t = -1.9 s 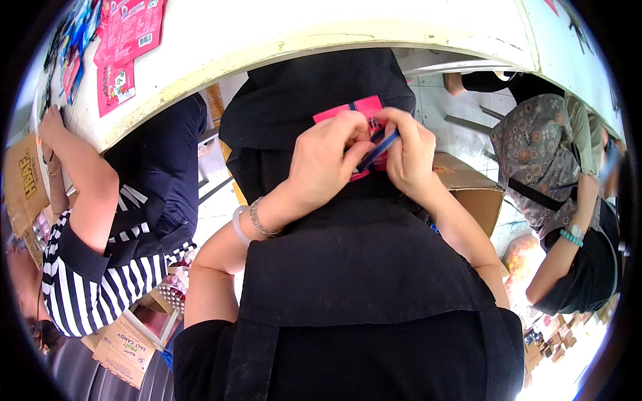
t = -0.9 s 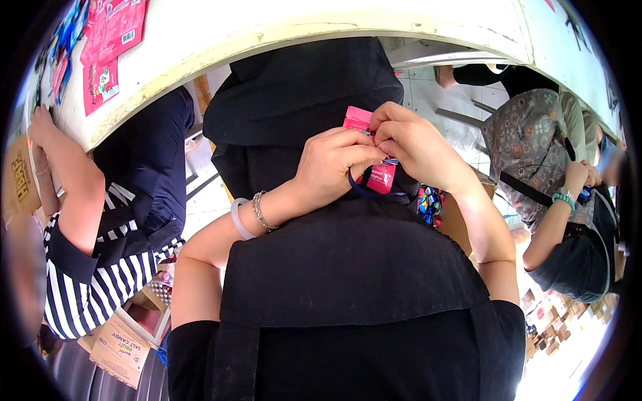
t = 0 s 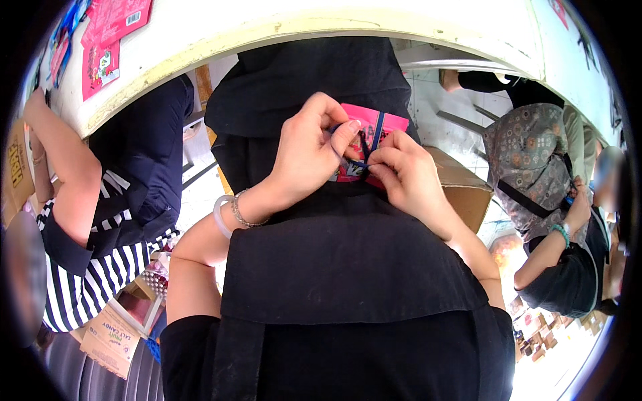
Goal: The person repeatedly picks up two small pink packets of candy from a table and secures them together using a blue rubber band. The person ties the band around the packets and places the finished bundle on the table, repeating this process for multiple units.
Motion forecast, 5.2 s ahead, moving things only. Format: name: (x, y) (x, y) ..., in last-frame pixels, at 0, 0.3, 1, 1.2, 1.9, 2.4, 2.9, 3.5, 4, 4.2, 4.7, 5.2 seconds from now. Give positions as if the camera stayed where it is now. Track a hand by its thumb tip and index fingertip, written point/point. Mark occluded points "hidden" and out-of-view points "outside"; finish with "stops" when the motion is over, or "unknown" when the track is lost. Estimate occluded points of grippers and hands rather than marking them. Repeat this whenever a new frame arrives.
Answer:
small bundle of pink candy packets: (367, 143) (367, 144) (353, 139) (356, 140) (359, 141) (359, 142) (360, 141) (359, 143) (360, 142) (360, 142) (360, 141) (354, 139)
dark blue ribbon band: (367, 158) (371, 151) (351, 142) (356, 145) (360, 144) (361, 139) (364, 140) (355, 137) (362, 135) (366, 134) (358, 134) (356, 139)
left hand: (356, 131)/(347, 130) (359, 179)/(360, 162) (316, 153)/(307, 155) (330, 164)/(333, 155) (354, 152)/(354, 131) (351, 141)/(353, 137) (353, 143)/(361, 131) (354, 144)/(344, 130) (353, 143)/(353, 134) (360, 145)/(359, 138) (352, 139)/(354, 133) (328, 127)/(330, 130)
right hand: (376, 170)/(374, 160) (373, 166)/(374, 160) (379, 153)/(360, 137) (379, 157)/(359, 139) (375, 144)/(369, 137) (366, 142)/(367, 137) (372, 136)/(374, 134) (355, 147)/(368, 139) (364, 128)/(366, 129) (362, 125)/(367, 130) (360, 148)/(362, 135) (382, 147)/(367, 139)

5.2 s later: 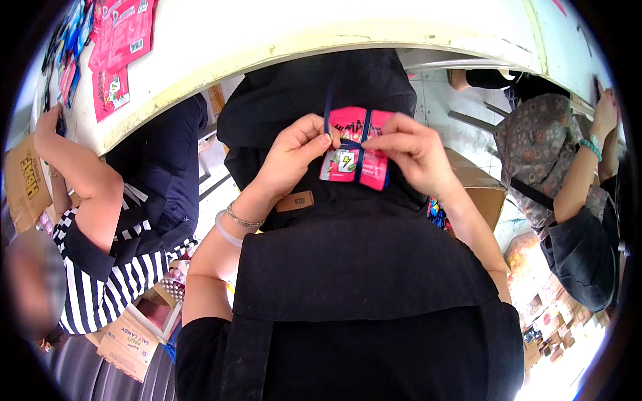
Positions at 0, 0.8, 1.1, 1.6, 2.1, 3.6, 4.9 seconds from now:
small bundle of pink candy packets: (357, 146) (361, 151) (366, 151) stops
dark blue ribbon band: (359, 146) (361, 150) (368, 149) (370, 150) (374, 154) (366, 162) (371, 159)
left hand: (331, 137)/(334, 139) (306, 152)/(305, 141) (354, 164)/(353, 154) (370, 157)/(368, 146) (365, 159)/(363, 151) (360, 163)/(364, 150) (362, 157)/(363, 148)
right hand: (385, 152)/(369, 146) (368, 146)/(364, 140) (369, 142)/(367, 137) (370, 144)/(375, 141) (392, 134)/(389, 125) (378, 161)/(378, 159) (376, 160)/(377, 151)

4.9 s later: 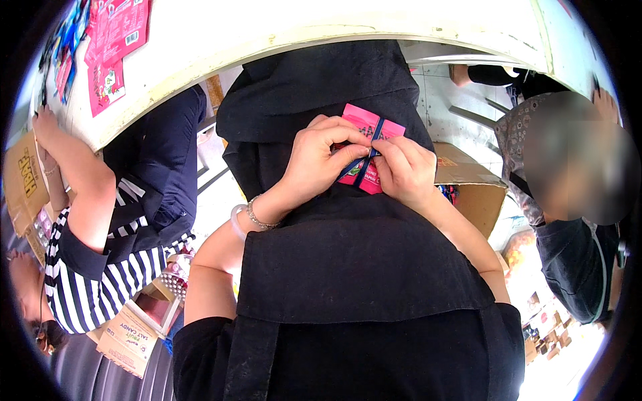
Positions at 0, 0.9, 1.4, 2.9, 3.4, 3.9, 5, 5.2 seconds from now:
small bundle of pink candy packets: (368, 148) (348, 145) (358, 141) hidden hidden hidden hidden hidden
dark blue ribbon band: (370, 153) (351, 146) (355, 137) hidden hidden hidden hidden hidden
left hand: (362, 151)/(363, 142) (320, 135)/(320, 135) (339, 132)/(336, 120) unknown
right hand: (376, 154)/(377, 145) (380, 176)/(384, 172) (360, 138)/(383, 102) unknown

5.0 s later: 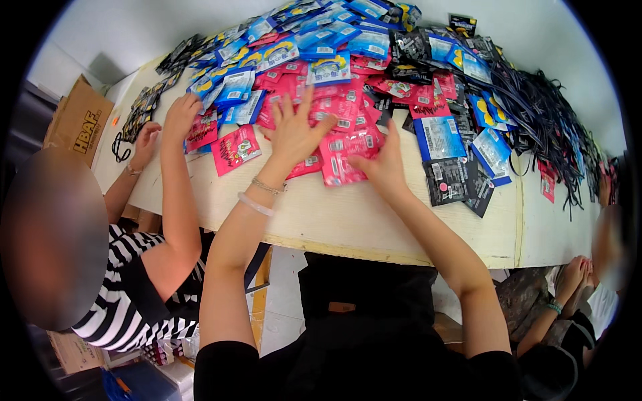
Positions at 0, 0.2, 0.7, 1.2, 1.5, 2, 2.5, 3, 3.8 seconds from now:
handful of loose pink candy packets: (334, 120) (338, 125) (368, 144) (403, 154) (449, 172) (569, 204) (566, 188) (578, 190) (587, 177)
blue lemon candy packet: (329, 69) (335, 73) (330, 119) stops
left hand: (337, 123)/(308, 88) (345, 144)/(329, 107) (360, 171)/(350, 138) (371, 197)/(371, 151) (407, 200)/(426, 157) (351, 191)/(344, 142) (358, 224)/(348, 174) (357, 215)/(340, 160) (395, 181)/(403, 140)
right hand: (349, 159)/(388, 123) (348, 139)/(368, 110) (387, 137)/(378, 127) (358, 172)/(354, 150) (414, 169)/(417, 145) (567, 203)/(565, 197) (552, 176)/(566, 177) (575, 176)/(580, 175) (480, 166)/(484, 146)

